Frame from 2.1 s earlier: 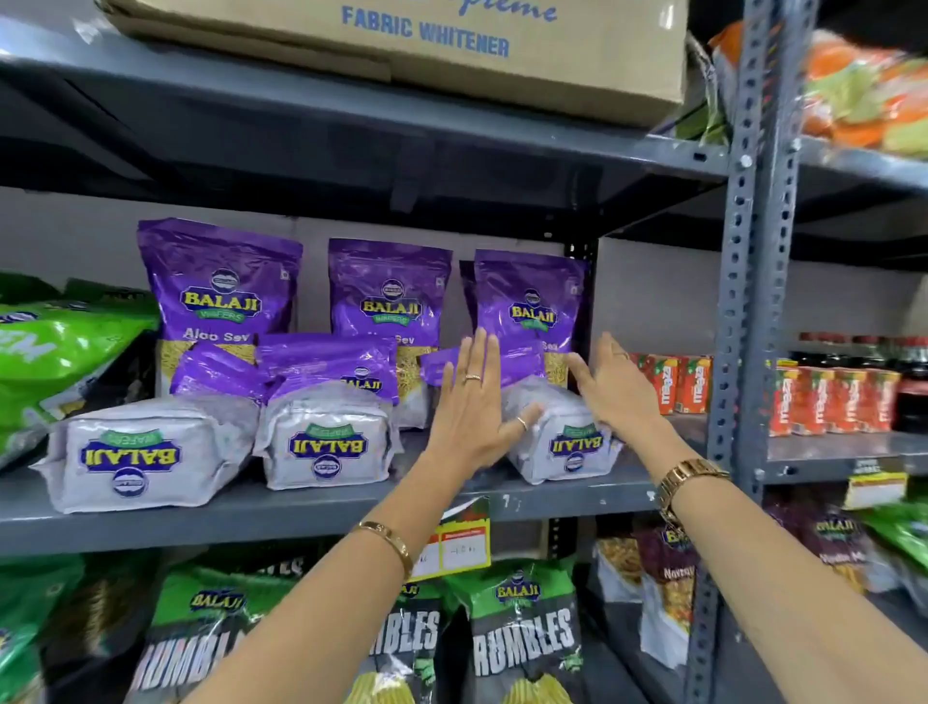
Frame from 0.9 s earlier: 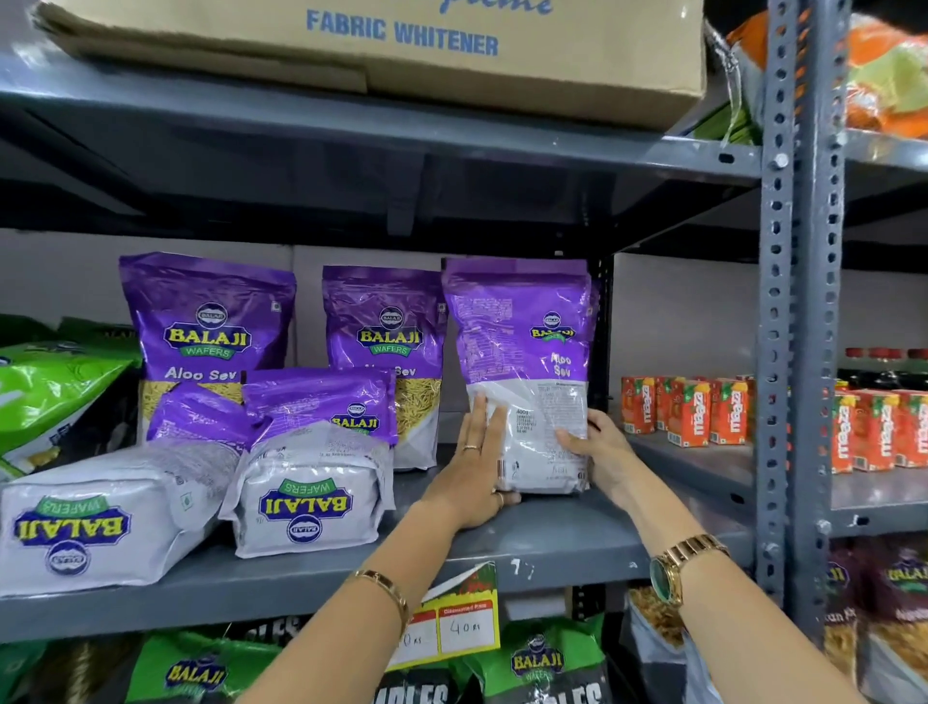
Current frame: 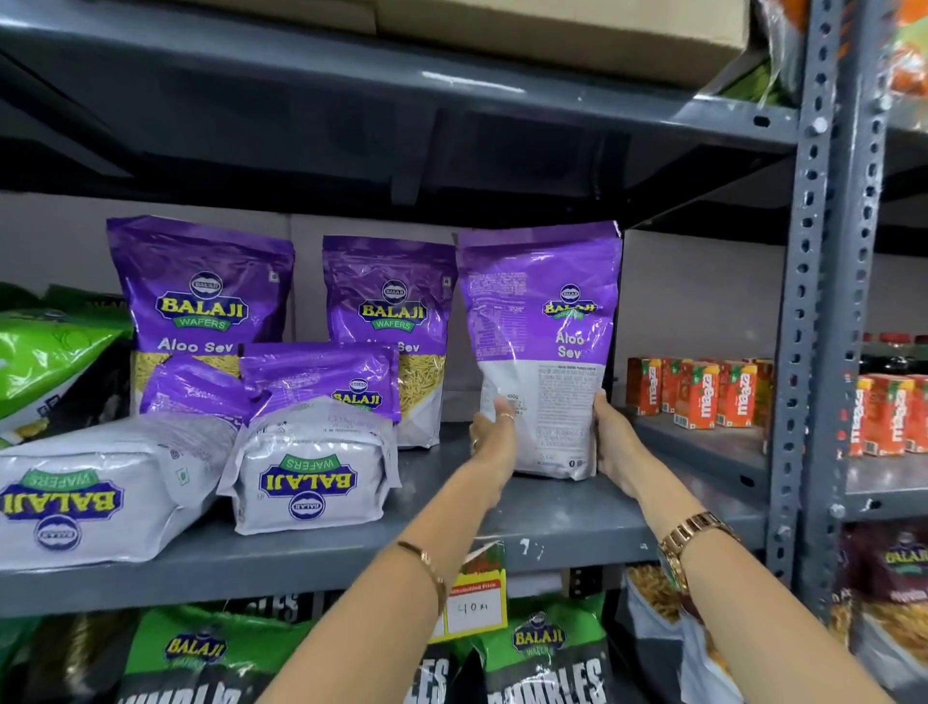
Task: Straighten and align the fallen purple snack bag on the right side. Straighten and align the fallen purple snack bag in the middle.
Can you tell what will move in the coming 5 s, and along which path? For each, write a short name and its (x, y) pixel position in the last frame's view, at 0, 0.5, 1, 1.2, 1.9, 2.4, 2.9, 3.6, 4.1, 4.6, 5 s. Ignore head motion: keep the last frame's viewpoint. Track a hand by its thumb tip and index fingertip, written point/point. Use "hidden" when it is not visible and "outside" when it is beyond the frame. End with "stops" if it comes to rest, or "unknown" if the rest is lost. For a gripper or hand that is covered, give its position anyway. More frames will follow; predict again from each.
purple Balaji Aloo Sev bag: (542, 351) (528, 359) (529, 367) (544, 360) (561, 357) (606, 354) stops
purple Balaji Aloo Sev bag: (313, 441) (313, 441) (313, 441) (313, 441) (313, 441) (313, 441) (313, 441) (322, 442) (358, 360) (368, 358) (368, 357)
left hand: (500, 397)/(483, 413) (483, 376)/(498, 399) (554, 459)/(502, 393) (542, 451)/(501, 412) (535, 459)/(506, 413) (558, 480)/(534, 426) (400, 381)/(388, 347) (316, 404)/(298, 439) (343, 434)/(303, 378) (337, 426)/(313, 402) (348, 410)/(328, 417)
right hand: (589, 386)/(560, 399) (584, 393)/(567, 419) (563, 403)/(546, 409) (574, 401)/(562, 415) (593, 403)/(597, 410) (645, 418)/(646, 422) (498, 396)/(499, 381) (358, 418)/(359, 429) (391, 437)/(409, 391) (446, 382)/(431, 384) (422, 382)/(398, 406)

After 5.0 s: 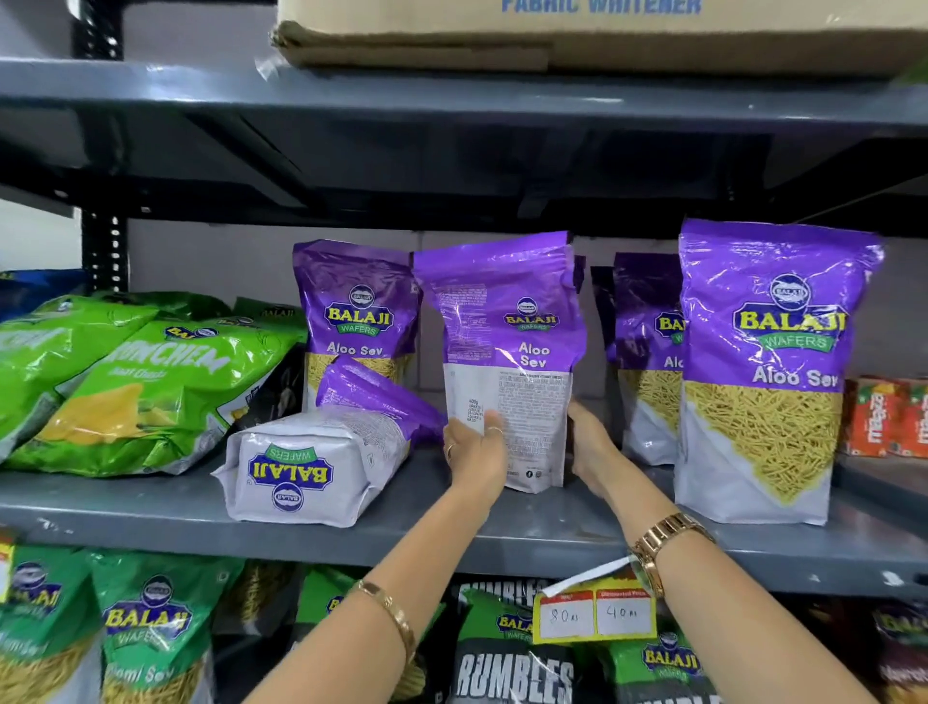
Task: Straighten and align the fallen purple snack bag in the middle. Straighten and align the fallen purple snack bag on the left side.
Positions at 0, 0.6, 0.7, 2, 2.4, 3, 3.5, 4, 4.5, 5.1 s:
purple Balaji Aloo Sev bag: (505, 363) (509, 379) (510, 376) (528, 370) (536, 374) stops
purple Balaji Aloo Sev bag: (322, 451) (322, 451) (322, 451) (322, 451) (322, 451) (322, 451) (318, 447) (328, 333) (338, 350) (336, 355)
left hand: (488, 412)/(464, 417) (466, 382)/(508, 403) (484, 379)/(493, 397) (489, 439)/(470, 431) (493, 455)/(465, 435) (377, 388)/(364, 359) (319, 408)/(296, 428) (317, 404)/(297, 358) (329, 410)/(277, 367) (309, 400)/(331, 414)
right hand: (553, 388)/(530, 411) (561, 388)/(558, 421) (569, 389)/(559, 412) (551, 408)/(562, 417) (570, 420)/(583, 425) (442, 423)/(453, 401) (367, 432)/(381, 437) (366, 404)/(389, 364) (401, 375)/(389, 372) (359, 377)/(367, 402)

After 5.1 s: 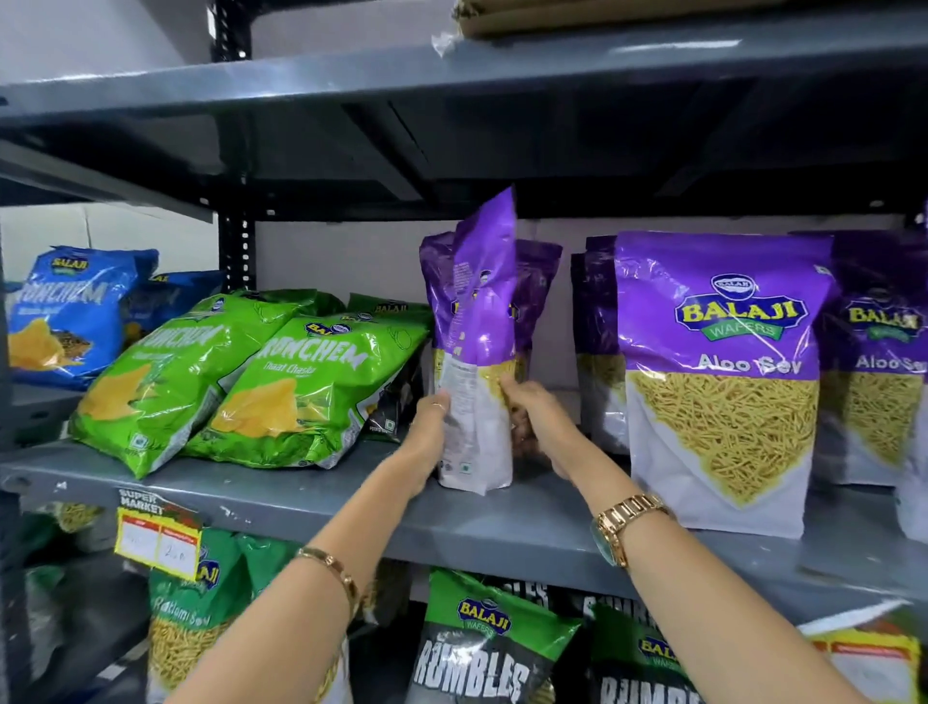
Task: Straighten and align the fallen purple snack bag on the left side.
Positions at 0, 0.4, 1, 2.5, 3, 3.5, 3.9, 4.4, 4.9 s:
purple Balaji Aloo Sev bag: (916, 472) (916, 472) (916, 472) (916, 472) (916, 472) (916, 472) (916, 472) outside outside
purple Balaji Aloo Sev bag: (721, 380) (721, 380) (721, 380) (721, 380) (715, 382) (705, 355) (712, 358) (702, 361) (702, 361)
left hand: (445, 397)/(463, 412) (498, 404)/(473, 390) (437, 422)/(445, 412) (568, 439)/(505, 372) (723, 484)/(594, 384) (683, 482)/(588, 393) (718, 455)/(643, 354) outside/(877, 427) outside/(876, 487)
right hand: (498, 375)/(508, 401) (508, 373)/(493, 385) (483, 385)/(515, 387) (697, 285)/(681, 297) (739, 236)/(731, 223) (751, 180)/(730, 179) outside outside outside

